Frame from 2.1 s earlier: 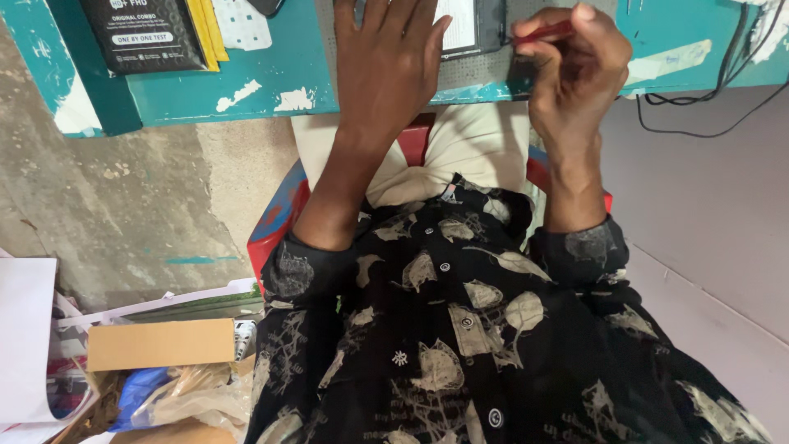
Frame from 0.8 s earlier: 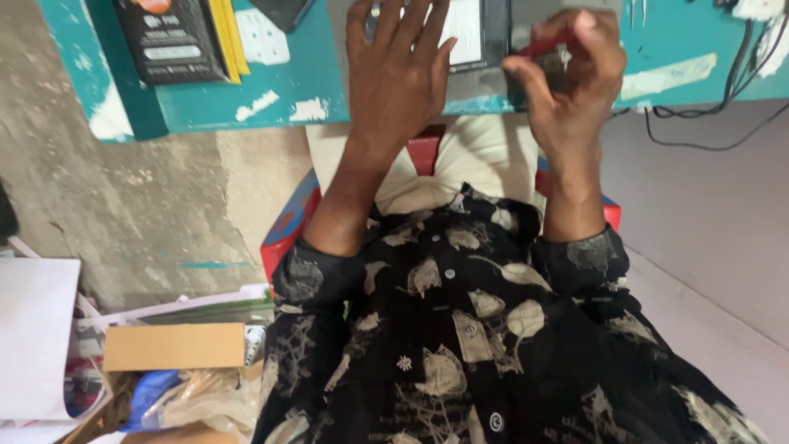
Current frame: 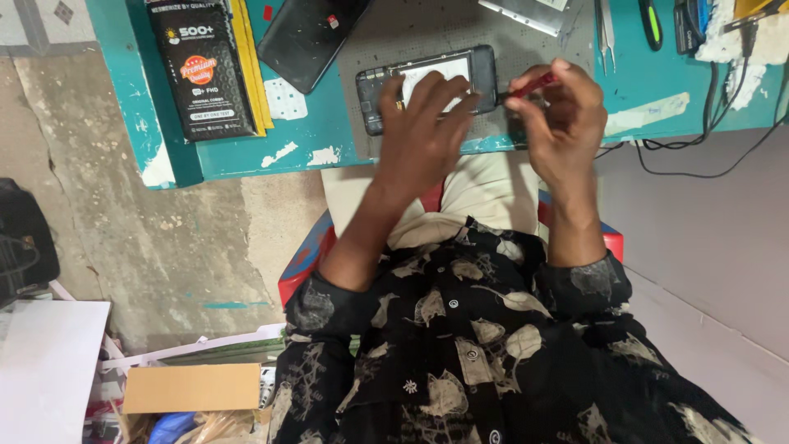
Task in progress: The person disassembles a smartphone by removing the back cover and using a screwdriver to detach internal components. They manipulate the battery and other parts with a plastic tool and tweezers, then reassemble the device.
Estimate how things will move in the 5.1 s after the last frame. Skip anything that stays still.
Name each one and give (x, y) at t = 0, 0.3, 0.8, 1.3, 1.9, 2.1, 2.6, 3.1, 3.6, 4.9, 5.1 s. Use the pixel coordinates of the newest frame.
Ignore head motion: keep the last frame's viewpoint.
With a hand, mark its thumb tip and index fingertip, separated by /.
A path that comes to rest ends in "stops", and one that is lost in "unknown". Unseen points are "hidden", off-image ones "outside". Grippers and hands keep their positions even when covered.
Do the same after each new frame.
red precision screwdriver: (530, 86) (529, 91) (526, 98) (530, 89) (581, 79) (580, 60) (555, 42) (529, 58) (507, 104) (525, 94) (530, 91)
left hand: (467, 116)/(475, 94) (497, 121)/(494, 99) (495, 117)/(493, 110) (491, 117)/(491, 107) (492, 111)/(491, 107) (466, 84)/(475, 80) (424, 38)/(445, 12) (461, 74)/(465, 53) (465, 123)/(469, 95) (471, 134)/(473, 103) (470, 140)/(474, 106)
right hand: (510, 92)/(556, 54) (506, 102)/(559, 65) (505, 112)/(547, 82) (512, 99)/(566, 64) (546, 92)/(644, 60) (545, 77)/(644, 43) (523, 57)/(606, 16) (516, 70)/(565, 38) (492, 110)/(527, 85) (514, 115)/(555, 75) (521, 99)/(560, 59)

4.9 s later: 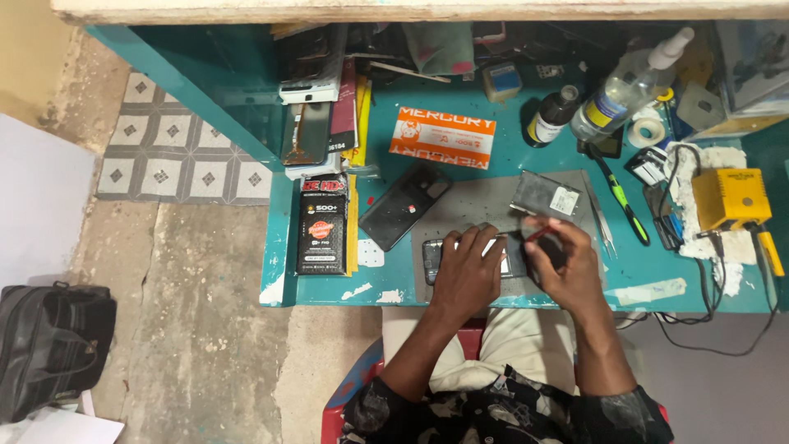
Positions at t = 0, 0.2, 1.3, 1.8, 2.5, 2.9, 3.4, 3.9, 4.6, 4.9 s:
opened black smartphone: (475, 258) (475, 258) (475, 258) (475, 258) (475, 258) (475, 258) (475, 258) (475, 258) (475, 229) (476, 224)
red precision screwdriver: (538, 233) (540, 232) (535, 218) (529, 214) (530, 213) (527, 216) (522, 219) (544, 214) (555, 220) (538, 225)
black plastic phone bottom cover piece: (515, 254) (515, 254) (515, 254) (515, 254) (515, 254) (515, 254) (515, 254) (515, 254) (506, 235) (507, 232)
left hand: (501, 259)/(502, 237) (501, 263)/(503, 240) (504, 250)/(505, 230) (499, 243)/(502, 225) (496, 244)/(501, 226) (496, 243)/(500, 226) (492, 244)/(500, 225) (496, 243)/(499, 226) (503, 270)/(488, 219) (505, 267)/(490, 214)
right hand: (531, 248)/(555, 221) (535, 239)/(557, 213) (531, 227)/(549, 198) (513, 229)/(547, 199) (514, 224)/(547, 195) (515, 227)/(540, 202) (511, 222)/(531, 199) (522, 224)/(564, 202) (536, 238)/(553, 203) (527, 241)/(531, 219)

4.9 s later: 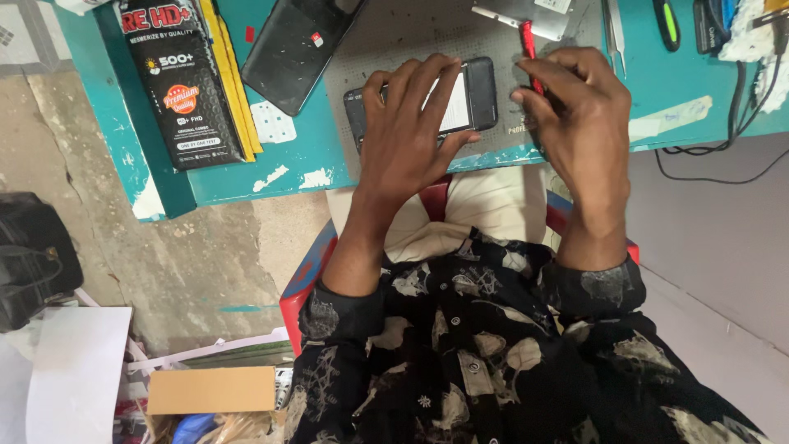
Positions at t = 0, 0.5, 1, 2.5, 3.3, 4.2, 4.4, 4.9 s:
opened black smartphone: (420, 104) (427, 99) (429, 101) (441, 86) (440, 93) (435, 101) stops
red precision screwdriver: (534, 69) (528, 55) (528, 55) (528, 55) (528, 55) (528, 55) (528, 55) (539, 54)
black plastic phone bottom cover piece: (481, 92) (489, 87) (489, 86) (499, 65) (498, 78) (492, 85) stops
left hand: (481, 142)/(454, 62) (483, 143)/(458, 62) (458, 102)/(445, 66) (455, 87)/(448, 55) (485, 133)/(449, 49) (482, 137)/(442, 76) (481, 136)/(441, 81) (488, 134)/(448, 75)
right hand: (514, 99)/(523, 62) (493, 114)/(509, 67) (484, 107)/(498, 67) (536, 77)/(540, 61) (507, 90)/(516, 60) (500, 81)/(509, 65) (506, 77)/(507, 74) (541, 61)/(550, 53)

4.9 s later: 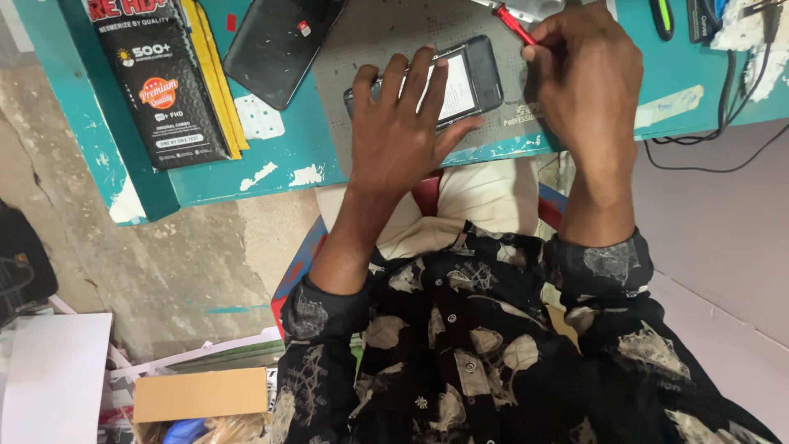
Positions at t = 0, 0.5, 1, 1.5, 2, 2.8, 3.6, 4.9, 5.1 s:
red precision screwdriver: (530, 41) (538, 30) (547, 25) (535, 35) (526, 38) (523, 24) (512, 18) (544, 26) (520, 53)
left hand: (478, 125)/(436, 64) (498, 114)/(463, 35) (498, 113)/(460, 34) (499, 118)/(460, 36) (497, 116)/(458, 34) (495, 113)/(454, 38) (493, 116)/(452, 35) (493, 120)/(453, 39) (489, 127)/(441, 40)
right hand: (532, 48)/(541, 40) (537, 35)/outside (519, 42)/(596, 5) (510, 47)/(581, 12) (512, 47)/(567, 18) (489, 34)/outside (493, 36)/outside (522, 45)/outside (521, 84)/(524, 38)

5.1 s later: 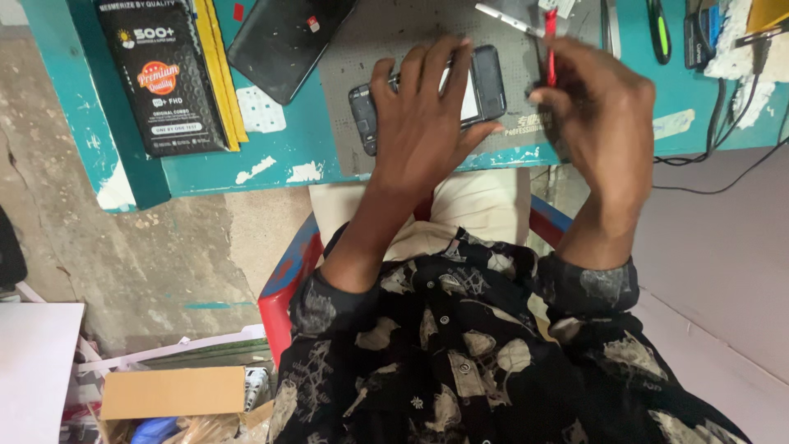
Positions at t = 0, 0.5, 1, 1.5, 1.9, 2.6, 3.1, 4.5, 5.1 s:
opened black smartphone: (427, 99) (434, 97) (444, 113) (448, 125) (446, 129) (444, 139) (442, 129) (364, 33) (395, 56)
red precision screwdriver: (551, 59) (527, 81) stops
metal tweezers: (611, 27) (611, 27) (611, 27) (611, 27) (611, 27) (611, 27) (611, 27) (611, 27) (671, 74)
black plastic phone bottom cover piece: (489, 81) (498, 86) (510, 97) (511, 104) (510, 107) (511, 121) (512, 111) (419, 107) (437, 123)
left hand: (501, 133)/(463, 42) (480, 142)/(454, 58) (475, 134)/(476, 87) (462, 129)/(483, 107) (458, 129)/(482, 114) (461, 144)/(481, 125) (457, 130)/(475, 111) (315, 46)/outside (323, 63)/(403, 36)
right hand: (538, 92)/(548, 47) (524, 92)/(541, 65) (507, 102)/(527, 81) (511, 105)/(537, 99) (508, 110)/(534, 105) (510, 118)/(533, 118) (509, 109)/(535, 91) (525, 44)/(522, 37) (663, 90)/(671, 74)

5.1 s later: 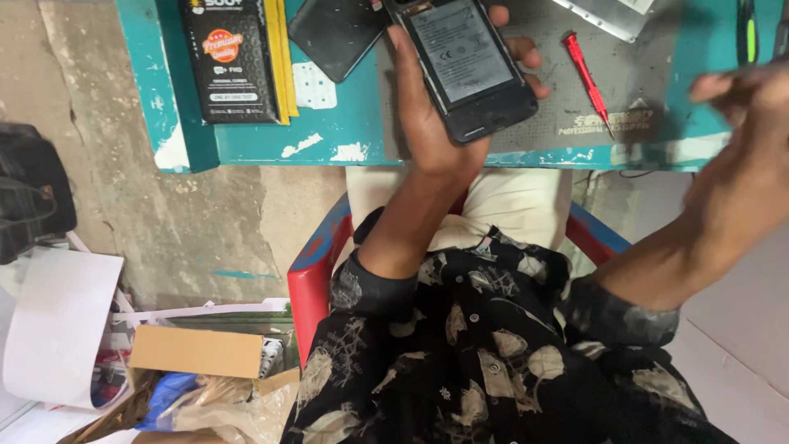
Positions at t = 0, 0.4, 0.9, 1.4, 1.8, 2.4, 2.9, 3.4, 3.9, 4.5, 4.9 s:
opened black smartphone: (456, 47) (486, 53) (490, 60) (493, 59) (489, 58) (485, 61) (491, 71) (469, 58) (431, 62) (428, 61) (393, 57)
metal tweezers: (755, 76) (679, 241) (625, 284) (631, 285) (630, 265) (613, 257) (602, 222) (618, 224) (584, 174) (553, 128) (561, 97)
black plastic phone bottom cover piece: (492, 115) (532, 111) (542, 116) (546, 114) (545, 107) (548, 103) (565, 114) (520, 106) (510, 120) (509, 110) (523, 84)
left hand: (390, 46)/(473, 23) (407, 41)/(508, 38) (419, 48)/(521, 61) (431, 45)/(536, 59) (442, 44)/(537, 71) (440, 52)/(530, 59) (449, 55)/(559, 71) (426, 43)/(518, 49) (436, 80)/(510, 60) (421, 78)/(500, 51) (383, 66)/(456, 32)
right hand: (733, 102)/(745, 85) (616, 188)/(658, 190) (564, 209)/(620, 212) (564, 203)/(612, 194) (573, 191)/(632, 198) (563, 184)/(615, 202) (572, 172)/(616, 182) (607, 183)/(616, 174) (505, 176)/(559, 94) (469, 163)/(545, 79) (488, 130)/(559, 50)

